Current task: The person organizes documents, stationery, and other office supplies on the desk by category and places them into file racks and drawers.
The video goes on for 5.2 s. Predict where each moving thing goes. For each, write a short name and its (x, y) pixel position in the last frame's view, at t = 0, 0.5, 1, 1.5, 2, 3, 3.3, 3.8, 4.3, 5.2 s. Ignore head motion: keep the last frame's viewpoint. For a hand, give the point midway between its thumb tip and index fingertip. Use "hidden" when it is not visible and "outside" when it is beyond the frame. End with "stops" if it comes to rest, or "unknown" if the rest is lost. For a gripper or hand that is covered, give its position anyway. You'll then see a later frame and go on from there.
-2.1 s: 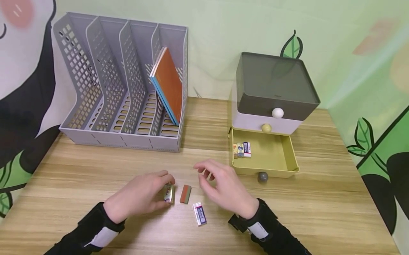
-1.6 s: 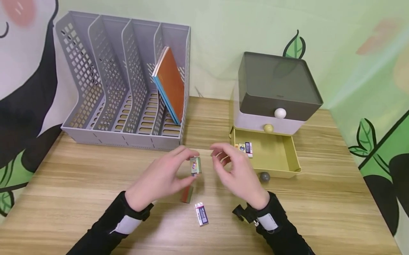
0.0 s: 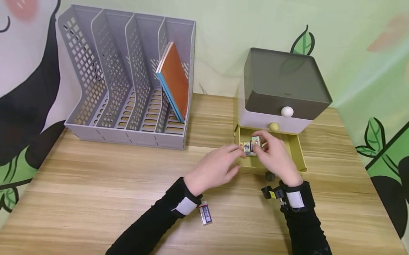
red and grey eraser: (191, 193) (191, 193) (191, 193) (191, 193) (191, 193) (192, 191) (192, 190) (203, 169) (215, 157) (247, 141)
left hand: (237, 159) (237, 164) (236, 163) (226, 160) (208, 169) (191, 190) (191, 189) (201, 169) (214, 155) (231, 144)
right hand: (247, 139) (255, 140) (257, 141) (249, 139) (224, 151) (210, 175) (211, 173) (215, 160) (221, 147) (242, 136)

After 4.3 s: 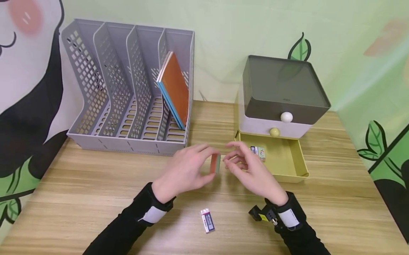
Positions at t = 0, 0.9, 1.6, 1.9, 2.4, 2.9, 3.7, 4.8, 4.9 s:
red and grey eraser: (215, 163) (248, 146) (267, 152) (270, 153) (270, 152) (268, 153) hidden (268, 153) (268, 153)
left hand: (215, 161) (232, 149) (237, 169) (237, 170) (237, 170) (236, 170) (212, 183) (203, 202) (202, 203)
right hand: (221, 153) (243, 141) (261, 147) (268, 144) (265, 145) (263, 147) (239, 152) (228, 159) unknown

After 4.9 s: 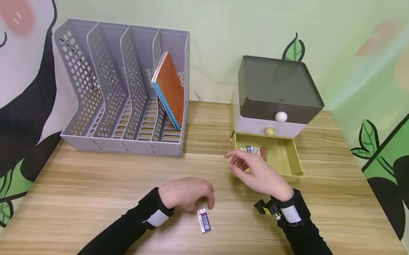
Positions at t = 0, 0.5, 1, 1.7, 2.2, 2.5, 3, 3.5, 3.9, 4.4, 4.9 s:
white eraser with dark blue sleeve: (204, 221) (211, 213) (221, 173) (225, 160) (224, 160) (224, 158) (232, 154) (269, 148) stops
left hand: (198, 204) (202, 202) (213, 169) (215, 159) (216, 159) (217, 160) (226, 157) (237, 162) (240, 168) (239, 169) (238, 171)

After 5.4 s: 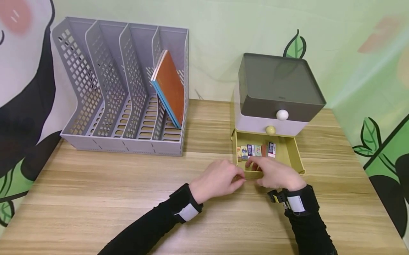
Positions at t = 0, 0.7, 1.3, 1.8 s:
yellow drawer with dark knob: (268, 155) (267, 152) (264, 142) (264, 143)
left hand: (239, 177) (238, 170) (240, 157) (240, 152)
right hand: (246, 171) (248, 161) (258, 146) (262, 159)

